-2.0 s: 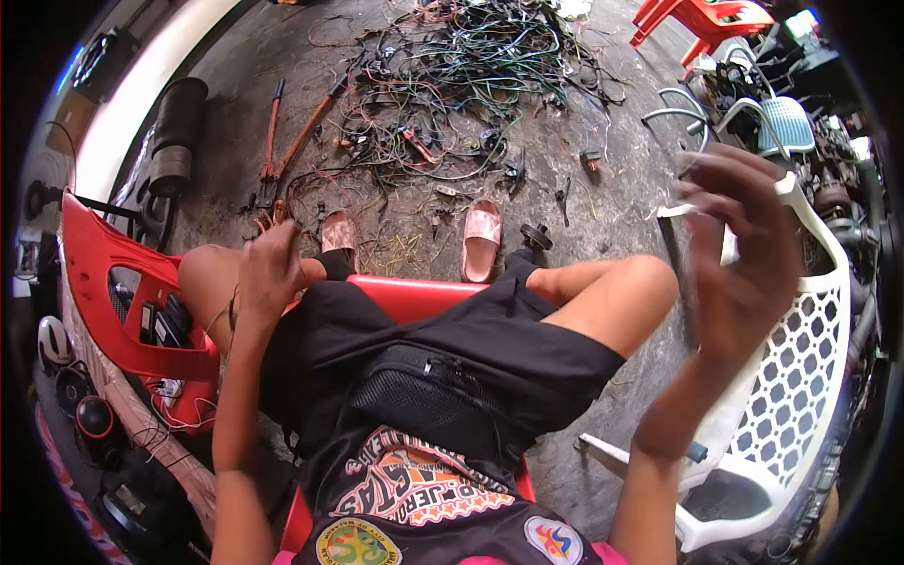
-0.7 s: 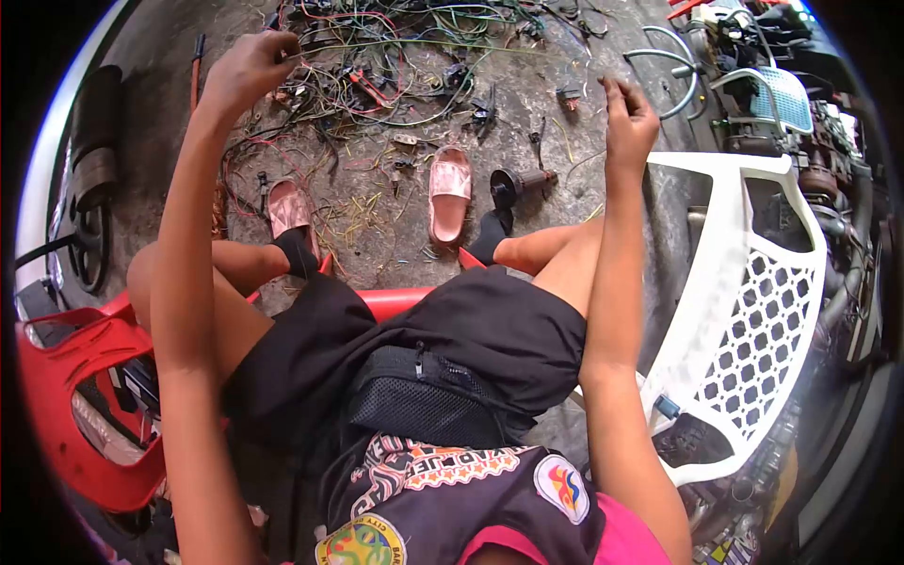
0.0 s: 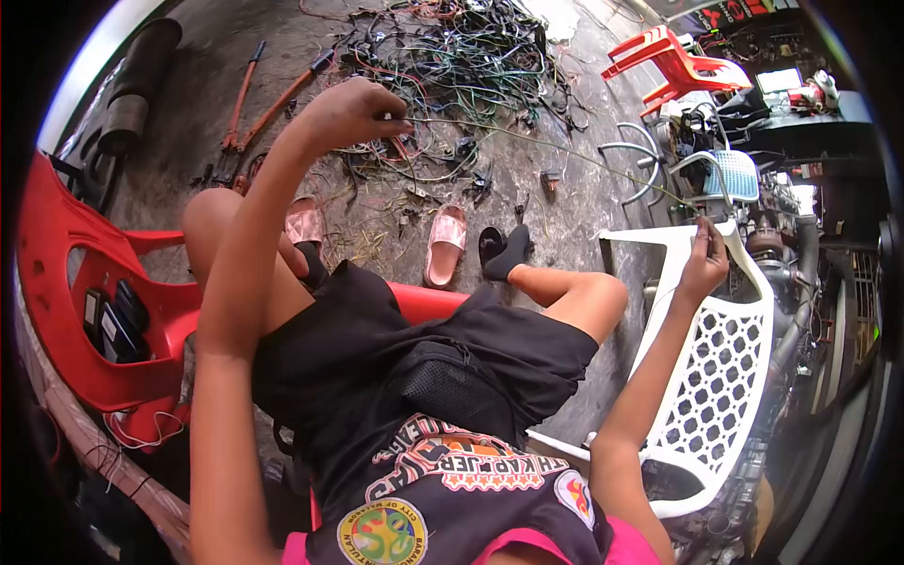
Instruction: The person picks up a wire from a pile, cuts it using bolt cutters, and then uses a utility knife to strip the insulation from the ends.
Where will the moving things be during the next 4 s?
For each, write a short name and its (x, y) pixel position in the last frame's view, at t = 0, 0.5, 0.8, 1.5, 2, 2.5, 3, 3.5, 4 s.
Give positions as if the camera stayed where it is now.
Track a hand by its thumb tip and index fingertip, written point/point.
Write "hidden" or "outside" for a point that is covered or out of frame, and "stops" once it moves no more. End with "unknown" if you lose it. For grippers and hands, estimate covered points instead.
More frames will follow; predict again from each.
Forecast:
thin yellow-green wire: (579, 154) (525, 108) (479, 151) (480, 162) (484, 156) (494, 142) (438, 133) (442, 124) (367, 165)
left hand: (407, 127)/(391, 118) (438, 132)/(424, 134) (448, 161)/(441, 159) (455, 166)/(470, 163) (457, 162)/(478, 149) (422, 90)/(416, 96) (341, 56)/(336, 63) (322, 90)/(314, 90) (328, 102)/(327, 103)
right hand: (702, 219)/(703, 213) (584, 162)/(589, 138) (491, 170)/(495, 143) (493, 170)/(487, 160) (491, 161)/(488, 153) (500, 146)/(506, 125) (462, 158)/(463, 149) (479, 142)/(472, 139) (419, 220)/(403, 217)

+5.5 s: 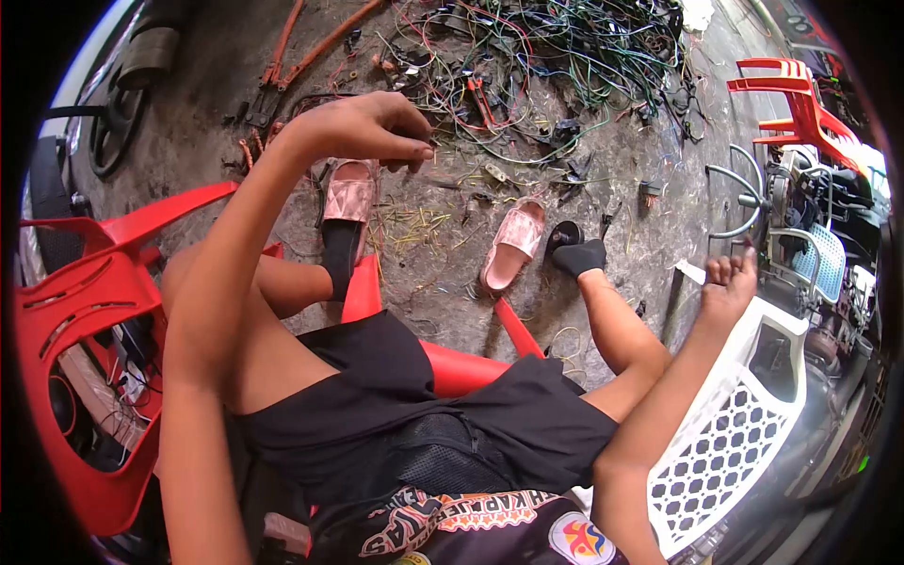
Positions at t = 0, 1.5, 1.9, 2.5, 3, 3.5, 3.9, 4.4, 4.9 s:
thin yellow-green wire: (607, 186) (633, 148) (587, 166) (489, 146) (456, 136) (472, 199) (499, 242) (575, 288) (620, 303)
left hand: (429, 159)/(411, 157) (540, 51)/(551, 65) (558, 174)/(554, 189) (475, 126)/(482, 152) (440, 124)/(447, 130) (460, 202)/(446, 205) (460, 228)/(430, 225) (479, 189)/(456, 193) (499, 150)/(480, 152)
right hand: (754, 244)/(746, 238) (665, 235)/(678, 194) (611, 192)/(617, 153) (515, 165)/(506, 139) (488, 152)/(478, 130) (483, 224)/(479, 212) (548, 269)/(544, 256) (594, 258)/(598, 231) (638, 236)/(634, 222)

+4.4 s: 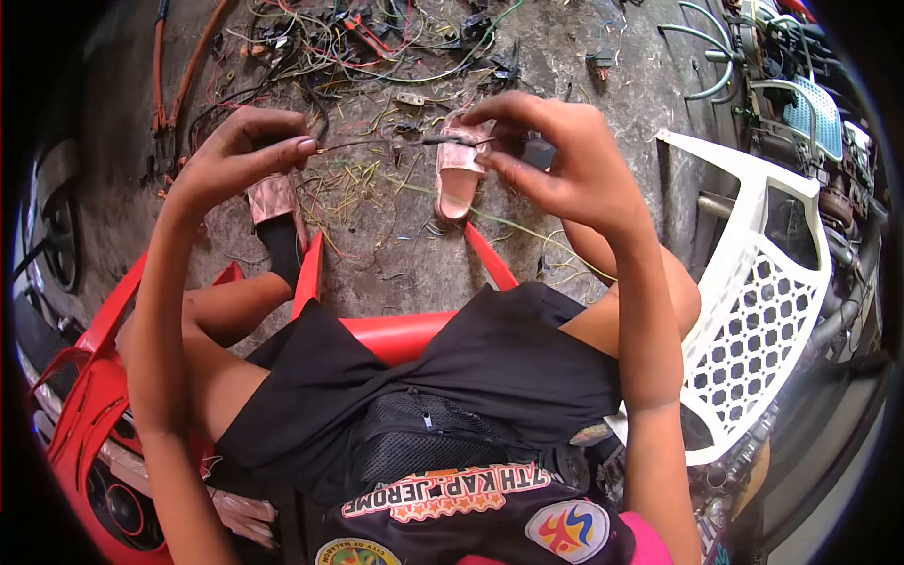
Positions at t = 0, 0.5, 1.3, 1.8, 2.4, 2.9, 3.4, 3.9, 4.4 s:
thin yellow-green wire: (477, 213) (555, 213) (526, 224) (527, 239) (469, 259) (398, 274) (270, 147) (315, 112) (295, 117)
left hand: (313, 145)/(296, 160) (302, 93)/(292, 106) (416, 108)/(395, 115) (388, 125)/(391, 90) (384, 189)/(318, 208) (82, 177)/(95, 167) (205, 60)/(234, 42) (248, 1)/outside (205, 58)/(247, 28)
right hand: (484, 165)/(477, 126) (547, 112)/(536, 95) (482, 85)/(487, 71) (406, 121)/(402, 73) (435, 197)/(434, 191) (633, 100)/(625, 95) (508, 47)/(520, 44) (329, 98)/(339, 59) (286, 103)/(283, 108)

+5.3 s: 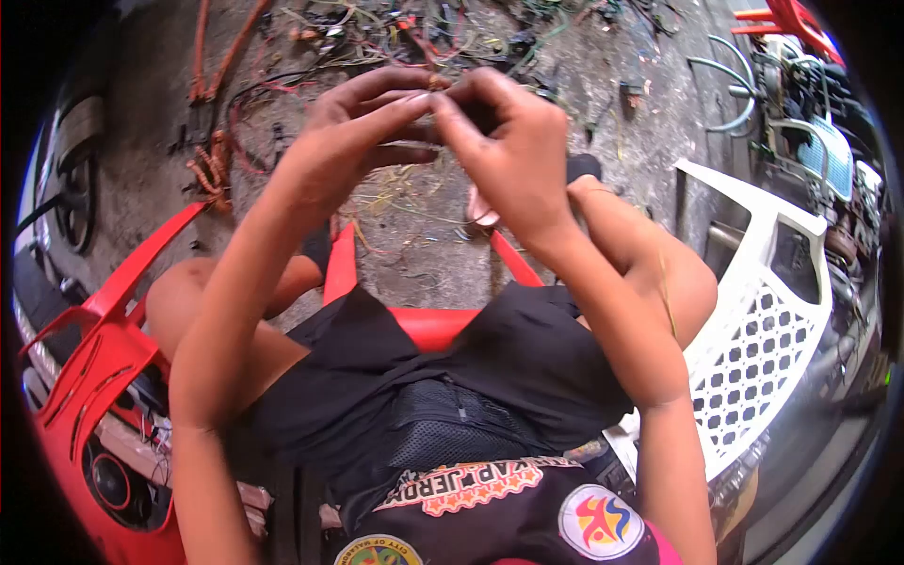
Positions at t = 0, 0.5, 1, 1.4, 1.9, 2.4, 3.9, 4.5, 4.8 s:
thin yellow-green wire: (435, 88) (590, 195) (496, 159) (482, 128) (536, 155) (564, 188) (249, 200) (292, 197) (239, 140)
orange-handled bolt cutters: (215, 64) (215, 64) (215, 64) (215, 64) (215, 64) (215, 64) (205, 79) (198, 79) (241, 44)
left hand: (418, 94)/(432, 79) (473, 129)/(477, 116) (478, 102)/(481, 91) (466, 86)/(473, 73) (561, 145)/(565, 130) (582, 184)/(560, 154) (185, 190)/(185, 184) (203, 171)/(203, 164) (214, 146)/(216, 140)
right hand: (439, 105)/(454, 105) (474, 154)/(460, 142) (542, 154)/(530, 151) (536, 142)/(524, 135) (635, 97)/(605, 78) (686, 109)/(671, 90) (235, 46)/(219, 47) (244, 45)/(233, 41) (268, 1)/outside

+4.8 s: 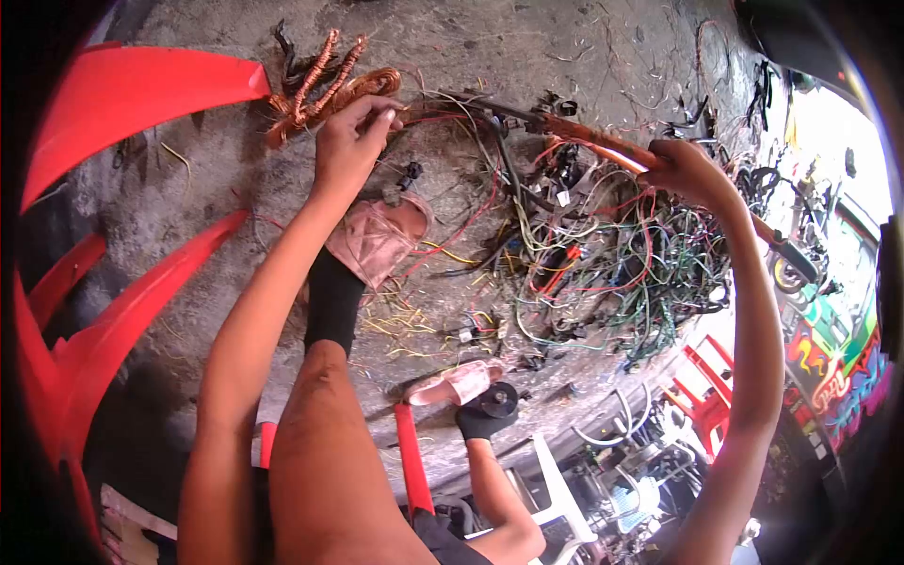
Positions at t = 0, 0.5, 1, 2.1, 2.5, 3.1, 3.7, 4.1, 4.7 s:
thin yellow-green wire: (395, 127) (425, 95) (430, 53) (431, 62) (356, 144) (356, 144) (433, 72) (444, 68) (449, 84)
orange-handled bolt cutters: (586, 138) (590, 124) (531, 157) (503, 159) (506, 182) (496, 181) (502, 174) (506, 169) (516, 168)
left hand: (388, 108)/(397, 102) (410, 88)/(407, 86) (408, 68)/(408, 59) (435, 61)/(425, 53) (508, 191)/(452, 118) (499, 217)/(466, 133) (417, 45)/(413, 40) (434, 46)/(429, 44) (436, 59)/(424, 62)
right hand: (643, 170)/(656, 159) (648, 164)/(655, 165) (610, 221)/(637, 240) (583, 224)/(598, 229) (599, 295)/(581, 299) (638, 257)/(630, 252) (636, 251)/(631, 251) (642, 239)/(636, 243) (641, 238)/(640, 238)

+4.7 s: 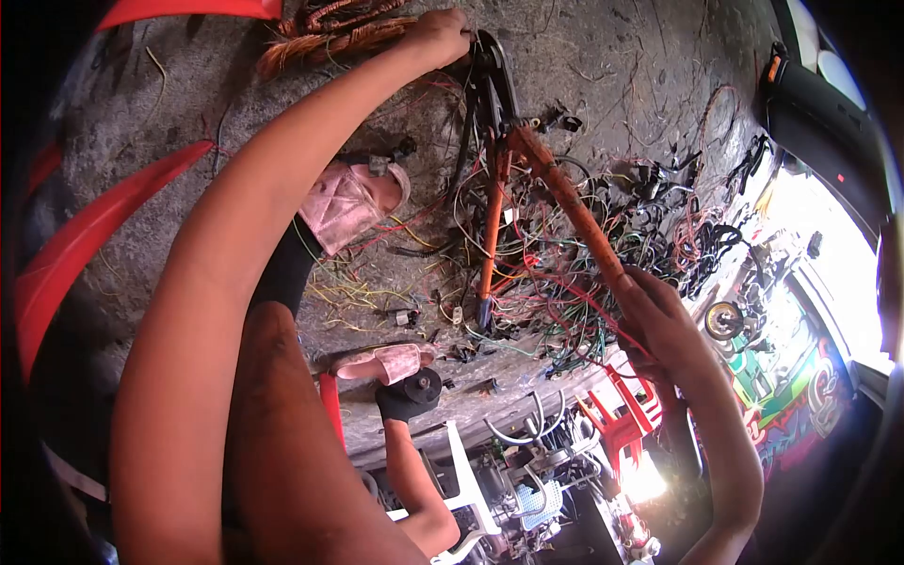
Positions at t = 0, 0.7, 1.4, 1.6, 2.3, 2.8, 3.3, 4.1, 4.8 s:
thin yellow-green wire: (463, 64) (288, 215) (285, 209) (284, 200) (289, 190) (288, 181) (289, 182) (534, 248) outside
orange-handled bolt cutters: (525, 177) (500, 177) (491, 176) (502, 175) (521, 174) (521, 176) (521, 174) (536, 177) (536, 177)
left hand: (465, 36)/(450, 34) (463, 27)/(450, 33) (466, 26)/(465, 25) (471, 30)/(467, 28) (470, 15)/(479, 14) (474, 14)/(472, 8) (475, 7)/(470, 5) (638, 254)/(638, 234) outside
right hand: (626, 278)/(618, 274) (530, 274)/(530, 279) (508, 268)/(509, 265) (532, 268)/(525, 278) (591, 262)/(591, 291) (585, 268)/(590, 294) (588, 270)/(593, 299) (567, 316)/(585, 273) outside

